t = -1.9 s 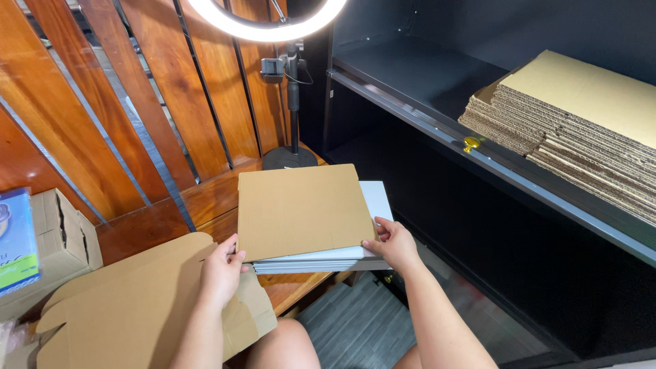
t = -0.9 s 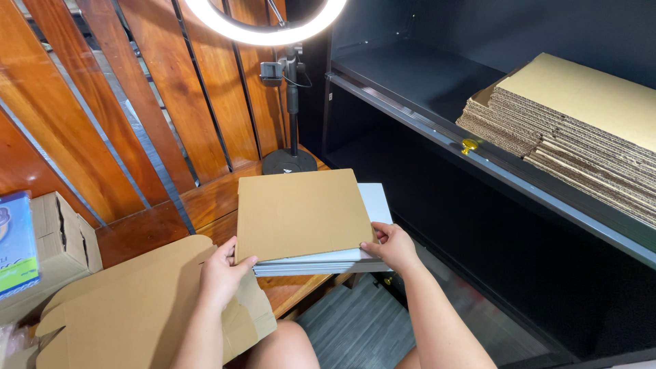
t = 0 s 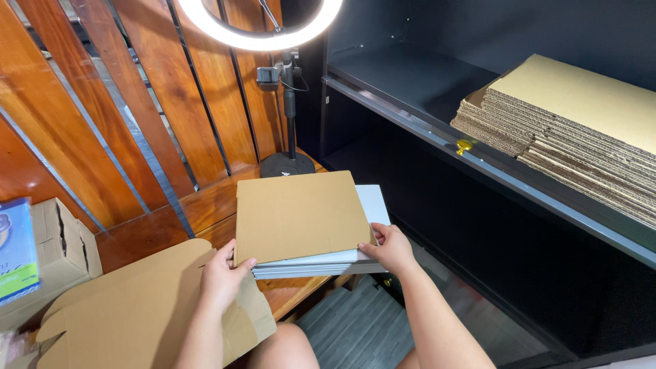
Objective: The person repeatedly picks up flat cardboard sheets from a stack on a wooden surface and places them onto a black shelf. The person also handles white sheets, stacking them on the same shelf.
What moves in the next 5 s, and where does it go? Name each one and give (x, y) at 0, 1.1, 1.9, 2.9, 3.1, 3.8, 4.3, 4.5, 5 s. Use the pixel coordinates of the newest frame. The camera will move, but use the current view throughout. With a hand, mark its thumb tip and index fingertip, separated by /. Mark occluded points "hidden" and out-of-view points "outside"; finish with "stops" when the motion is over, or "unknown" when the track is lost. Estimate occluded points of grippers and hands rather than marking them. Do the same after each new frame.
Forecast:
brown cardboard sheet: (300, 216) (287, 208) (383, 127) (626, 69) (632, 79) (625, 101) stops
left hand: (253, 261)/(234, 240) (222, 253)/(208, 236) (322, 188)/(282, 163) (504, 95)/(492, 67) (515, 88)/(506, 63) (518, 92)/(513, 76) (505, 96)/(511, 86) (504, 96)/(512, 89) (485, 114)/(513, 87)
right hand: (360, 246)/(373, 224) (356, 228)/(359, 214) (505, 142)/(509, 124) outside outside outside outside outside outside

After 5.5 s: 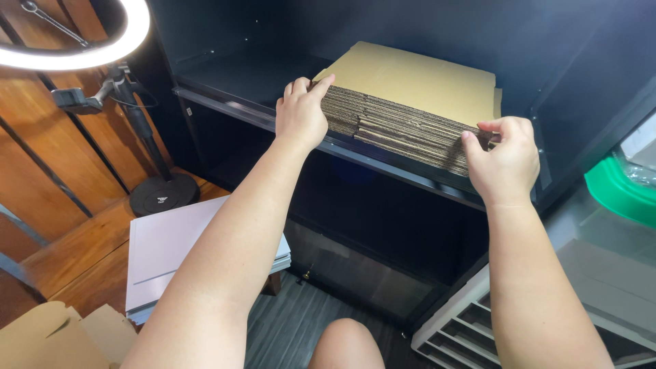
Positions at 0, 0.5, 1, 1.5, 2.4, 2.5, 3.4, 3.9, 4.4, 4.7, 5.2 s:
brown cardboard sheet: (412, 80) (243, 98) stops
small matte white sheet: (166, 238) (166, 238) (166, 238) (162, 244) (164, 244) (165, 244) (162, 247) (69, 292) outside outside outside
left hand: (308, 114)/(331, 77) (255, 148)/(242, 114) (144, 276)/(134, 262) (165, 289)/(148, 271) (168, 289)/(148, 273) (170, 287)/(149, 272) (136, 278)/(120, 267) (23, 353)/outside outside outside (70, 324)/(51, 309)
right hand: (466, 134)/(480, 130) (449, 140)/(459, 133) (289, 216)/(289, 208) (243, 262)/(240, 244) (244, 263)/(245, 249) (243, 263)/(245, 249) (241, 245)/(249, 238) (183, 276)/(183, 261) outside outside (215, 251)/(213, 243)

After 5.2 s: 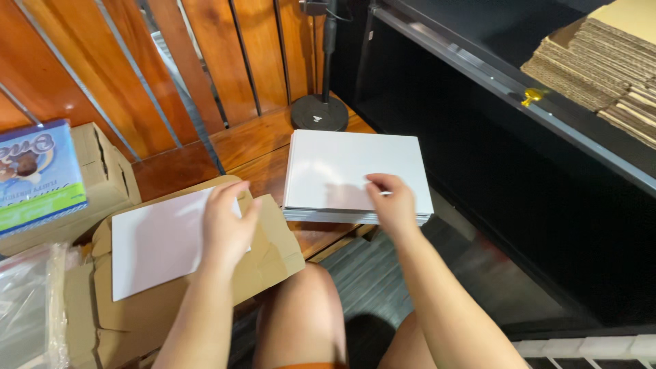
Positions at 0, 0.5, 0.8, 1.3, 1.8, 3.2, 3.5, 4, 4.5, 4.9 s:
glossy white sheet: (356, 170) (357, 170) (359, 170) (360, 170) (359, 170) (362, 168) (361, 169) (361, 167) (365, 161) (399, 115)
left hand: (257, 203)/(247, 186) (326, 196)/(306, 179) (324, 196)/(304, 187) (325, 195)/(307, 190) (395, 210)/(384, 199) (315, 189)/(279, 169) (309, 192)/(289, 178) (300, 190)/(287, 178) (300, 178)/(292, 161) (307, 154)/(291, 118)
right hand: (369, 186)/(368, 177) (411, 200)/(428, 189) (410, 202)/(430, 190) (410, 201)/(433, 191) (424, 193)/(433, 191) (424, 194)/(429, 192) (422, 194)/(428, 192) (421, 193)/(427, 190) (433, 183)/(439, 172) (496, 142)/(494, 124)

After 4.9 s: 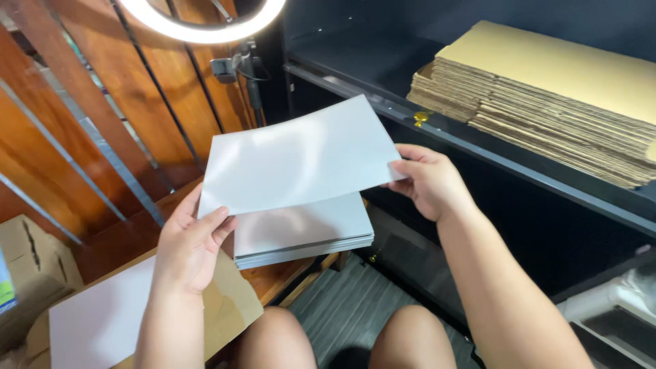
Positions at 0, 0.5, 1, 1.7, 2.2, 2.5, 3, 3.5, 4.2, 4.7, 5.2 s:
glossy white sheet: (299, 159) (446, 57) (560, 39) (563, 53) (550, 63) (547, 64) (549, 67) (514, 60) stops
glossy white sheet: (302, 223) (302, 223) (302, 223) (302, 223) (302, 223) (302, 223) (302, 223) (302, 223) (302, 223) (286, 217) (281, 216)
left hand: (228, 206)/(212, 177) (356, 91)/(354, 60) (449, 42)/(443, 22) (460, 53)/(445, 43) (452, 60)/(439, 52) (451, 60)/(436, 48) (450, 60)/(434, 50) (420, 107)/(396, 95) (254, 240)/(242, 230) (254, 250)/(233, 239) (264, 258)/(232, 240)
right hand: (393, 164)/(391, 149) (588, 97)/(588, 79) outside outside (655, 103)/outside (655, 101)/outside (650, 111)/(655, 117) (601, 107)/(604, 101) (363, 220)/(367, 209) (357, 228)/(370, 217) (359, 227)/(371, 218)

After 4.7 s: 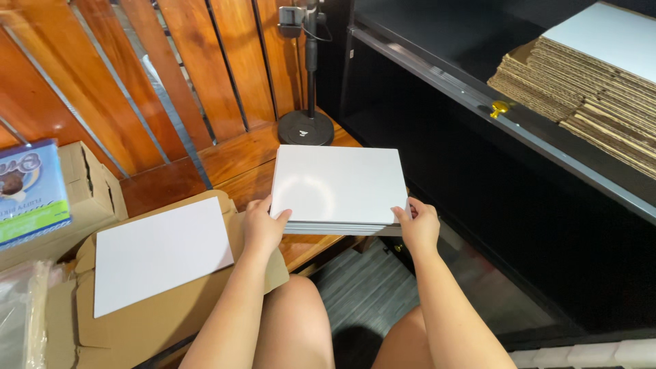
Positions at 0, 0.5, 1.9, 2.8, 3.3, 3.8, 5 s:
glossy white sheet: (339, 184) (335, 182) (327, 182) (323, 181) (327, 180) (337, 180) (343, 182)
left hand: (288, 213)/(269, 198) (298, 222)/(269, 199) (272, 209)/(273, 199) (280, 200)/(271, 189) stops
right hand: (395, 211)/(411, 202) (397, 210)/(411, 203) (399, 211)/(411, 203) (336, 219)/(336, 214) (327, 219)/(323, 217) (396, 219)/(392, 218) (403, 209)/(404, 207)

